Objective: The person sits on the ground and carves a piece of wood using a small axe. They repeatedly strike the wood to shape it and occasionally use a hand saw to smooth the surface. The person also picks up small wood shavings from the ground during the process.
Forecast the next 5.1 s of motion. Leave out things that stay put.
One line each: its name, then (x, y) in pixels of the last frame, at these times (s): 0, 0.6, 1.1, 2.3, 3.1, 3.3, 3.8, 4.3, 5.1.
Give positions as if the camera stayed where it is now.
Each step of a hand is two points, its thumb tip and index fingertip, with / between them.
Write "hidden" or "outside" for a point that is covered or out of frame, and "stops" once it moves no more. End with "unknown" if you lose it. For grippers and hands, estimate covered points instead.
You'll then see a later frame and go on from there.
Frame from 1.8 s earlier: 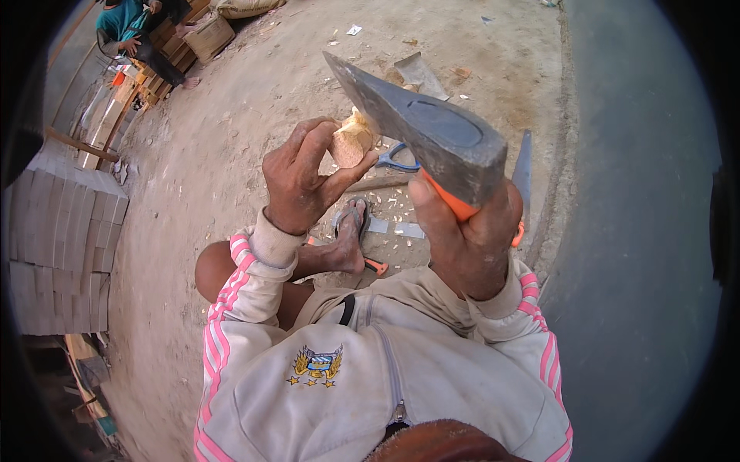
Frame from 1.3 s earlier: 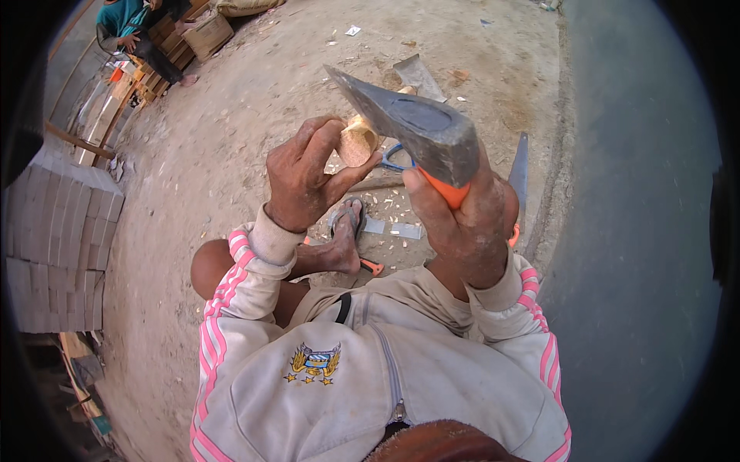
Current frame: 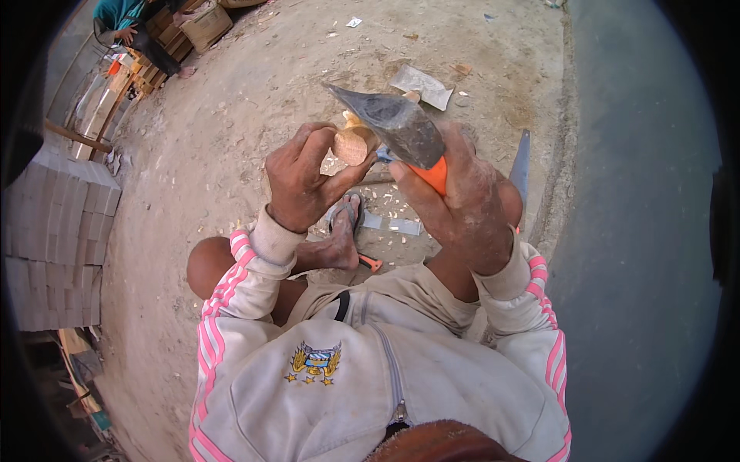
small axe with orange and black handle: (431, 173) (438, 171) (403, 188) (370, 192) (358, 190) (375, 180) hidden hidden (425, 179)
shovel with wooden shaft: (362, 129) (361, 159) (355, 195) (353, 194) (358, 200) (355, 197) (383, 180) (342, 156) (281, 183)
left hand: (366, 163)/(339, 138) (320, 205)/(309, 190) (313, 235)/(313, 240) (328, 255)/(324, 255) (327, 241)/(328, 245) (336, 236)/(340, 245) (382, 209)/(389, 214) (347, 194)/(351, 198) (277, 200)/(306, 193)
right hand: (408, 165)/(424, 135) (416, 158)/(421, 162) (378, 180)/(384, 185) (353, 182)/(358, 185) (340, 178)/(349, 186) (357, 176)/(364, 185) (376, 159)/(381, 169) (376, 177)/(386, 179) (416, 155)/(416, 156)

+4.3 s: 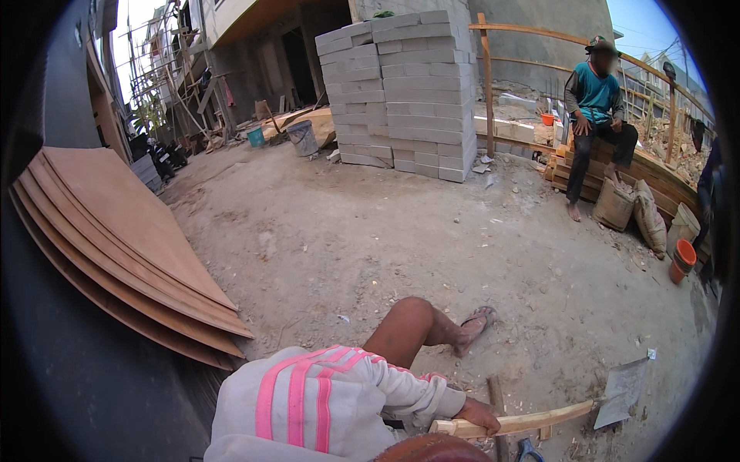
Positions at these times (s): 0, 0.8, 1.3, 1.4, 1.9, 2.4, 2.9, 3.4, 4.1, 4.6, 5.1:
small axe with orange and black handle: hidden outside outside outside (563, 435) (514, 390) (510, 385) (520, 387) (532, 401) (517, 399) (507, 390)
shovel with wooden shaft: (526, 422) (499, 375) (498, 373) (500, 367) (526, 282) (518, 250) (523, 266) (518, 268) (516, 257) (519, 264) (520, 262)
left hand: (491, 435)/(486, 438) (484, 375)/(491, 400) (506, 376)/(505, 379) (507, 370)/(505, 373) (554, 259)/(550, 249) (533, 267)/(529, 252) (541, 285)/(539, 270) (539, 265)/(536, 248) (536, 273)/(533, 257) (534, 280)/(539, 256) (536, 283)/(538, 262)
right hand: (508, 460)/outside outside outside outside (555, 426)/(562, 417) (502, 394)/(520, 388) (496, 390)/(513, 387) (506, 390)/(526, 384) (517, 384)/(542, 379) (507, 390)/(527, 386) (494, 396)/(510, 395)

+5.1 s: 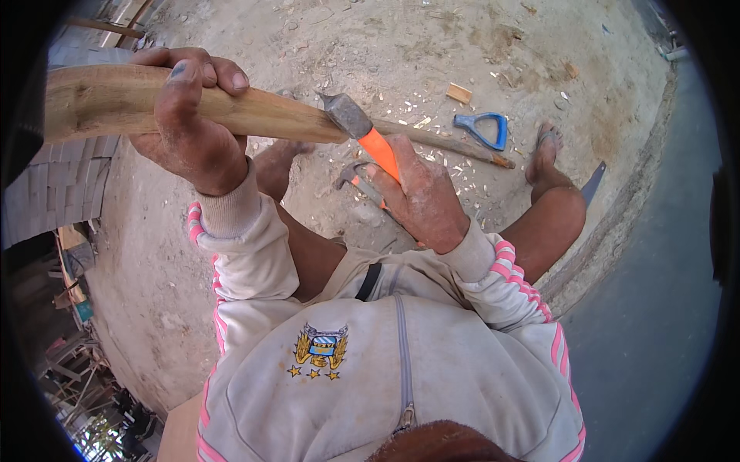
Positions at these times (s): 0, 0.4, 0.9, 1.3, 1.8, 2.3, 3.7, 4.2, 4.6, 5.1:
small axe with orange and black handle: (379, 151) (387, 152) (390, 155) (393, 152) (382, 150) (394, 137) (414, 139) (424, 131) (411, 135) (390, 132)
shovel with wooden shaft: (145, 99) (153, 87) (155, 99) (135, 98) (160, 103) (155, 94) (176, 120) (174, 121) (166, 101) (165, 97)
left hand: (192, 72)/(175, 51) (204, 61)/(187, 39) (200, 58)/(181, 42) (165, 72)/(173, 34) (105, 135)/(179, 56) (133, 124)/(206, 55) (102, 234)/(196, 81) (89, 237)/(177, 74) (102, 208)/(202, 63) (106, 108)/(166, 51)
right hand: (378, 174)/(391, 149) (382, 175)/(396, 156) (384, 172)/(396, 153) (389, 172)/(402, 159) (378, 177)/(389, 148) (386, 164)/(399, 141) (393, 161)/(414, 135) (393, 155)/(416, 126) (388, 159)/(406, 136) (382, 159)/(397, 134)

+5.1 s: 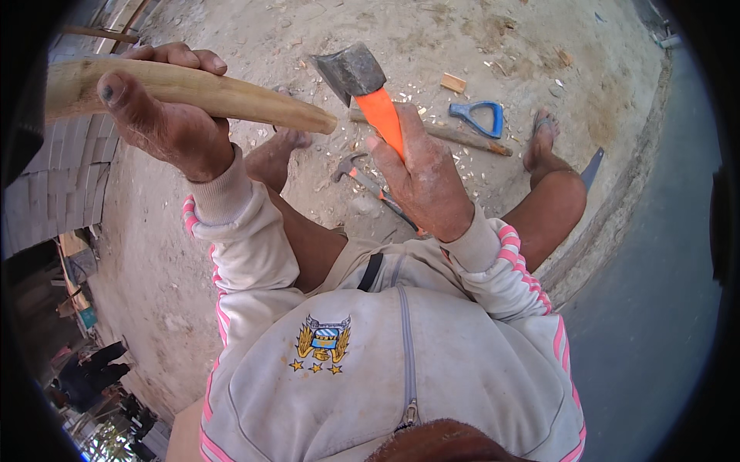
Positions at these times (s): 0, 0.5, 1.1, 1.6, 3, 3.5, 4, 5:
small axe with orange and black handle: (382, 115) (373, 127) (397, 111) (408, 115) (466, 125) (467, 137) (486, 151) (518, 137)
shovel with wooden shaft: (162, 85) (149, 94) (155, 91) (137, 76) (122, 78) (159, 126) (159, 173) (152, 142)
left hand: (106, 93)/(162, 44) (117, 86)/(158, 51) (124, 79)/(163, 57) (155, 54)/(172, 47) (138, 153)/(197, 27) (119, 225)/(162, 58) (95, 328)/(124, 109) (82, 227)/(136, 67)
right hand: (375, 142)/(389, 118) (368, 154)/(380, 130) (372, 139)/(387, 99) (381, 137)/(397, 107) (439, 154)/(467, 109) (437, 166)/(461, 130) (452, 180)/(475, 139) (487, 165)/(516, 127)

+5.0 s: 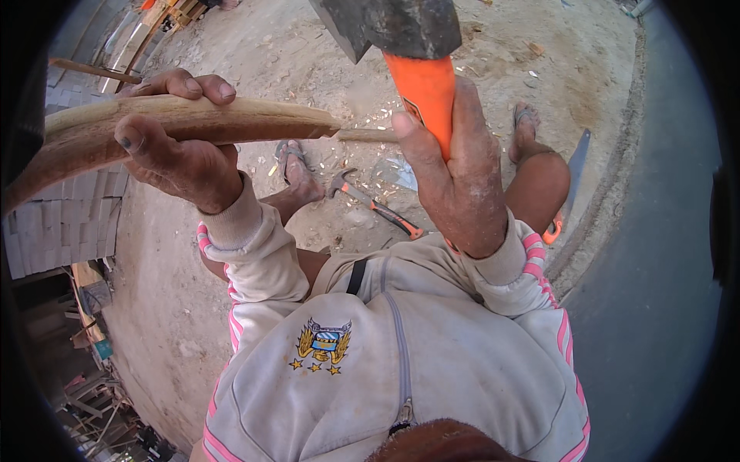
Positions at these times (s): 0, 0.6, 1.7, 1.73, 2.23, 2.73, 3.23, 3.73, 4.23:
small axe with orange and black handle: (425, 90) (435, 113) (381, 123) (378, 125) (400, 146) (399, 138) (386, 121) (398, 151) (390, 116)
shovel with wooden shaft: (162, 118) (172, 117) (141, 126) (145, 126) (142, 95) (145, 110) (173, 100) (159, 90) (143, 101)
left hand: (120, 139)/(152, 81) (109, 149)/(154, 83) (158, 80)/(149, 82) (167, 80)/(152, 83) (163, 63)/(148, 63) (166, 69)/(130, 72) (214, 58)/(135, 79) (193, 43)/(119, 70) (175, 46)/(108, 90)
right hand: (401, 118)/(424, 84) (393, 122)/(414, 90) (375, 144)/(390, 131) (375, 143)/(390, 129) (398, 158)/(408, 144) (395, 154)/(405, 138) (380, 140)/(393, 119) (394, 159)/(404, 146) (387, 136)/(398, 116)

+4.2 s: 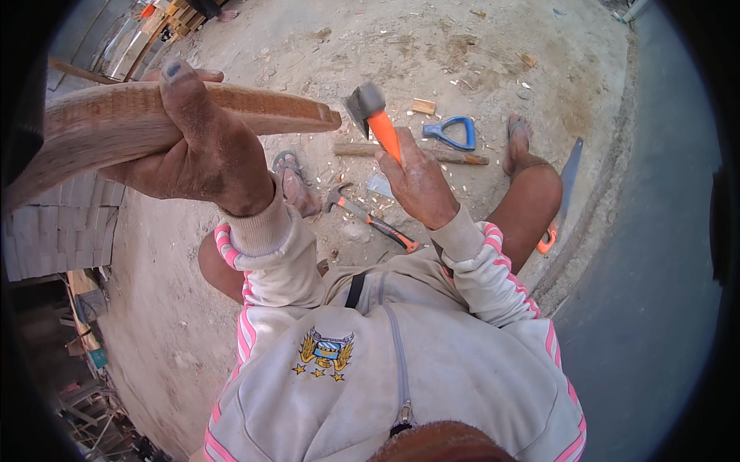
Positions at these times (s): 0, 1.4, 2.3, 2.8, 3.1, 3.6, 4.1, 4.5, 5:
small axe with orange and black handle: (385, 133) (392, 132) (413, 112) (391, 136) (391, 168) (389, 147) (402, 165) (397, 131) (394, 154)
shovel with wooden shaft: (150, 115) (182, 126) (165, 127) (179, 120) (189, 114) (208, 107) (205, 95) (195, 99) (219, 86)
left hand: (182, 63)/(115, 103) (140, 107)/(107, 105) (134, 98)/(120, 89) (154, 87)/(143, 80) (160, 77)/(150, 74) (190, 55)/(181, 65) (151, 51)/(156, 54) (151, 60)/(146, 64) (189, 39)/(163, 55)
right hand: (382, 153)/(393, 133) (385, 153)/(399, 139) (385, 142)/(403, 114) (368, 163)/(386, 133) (387, 180)/(400, 166) (383, 166)/(397, 152) (398, 186)/(410, 176) (386, 146)/(403, 121) (394, 173)/(408, 155)

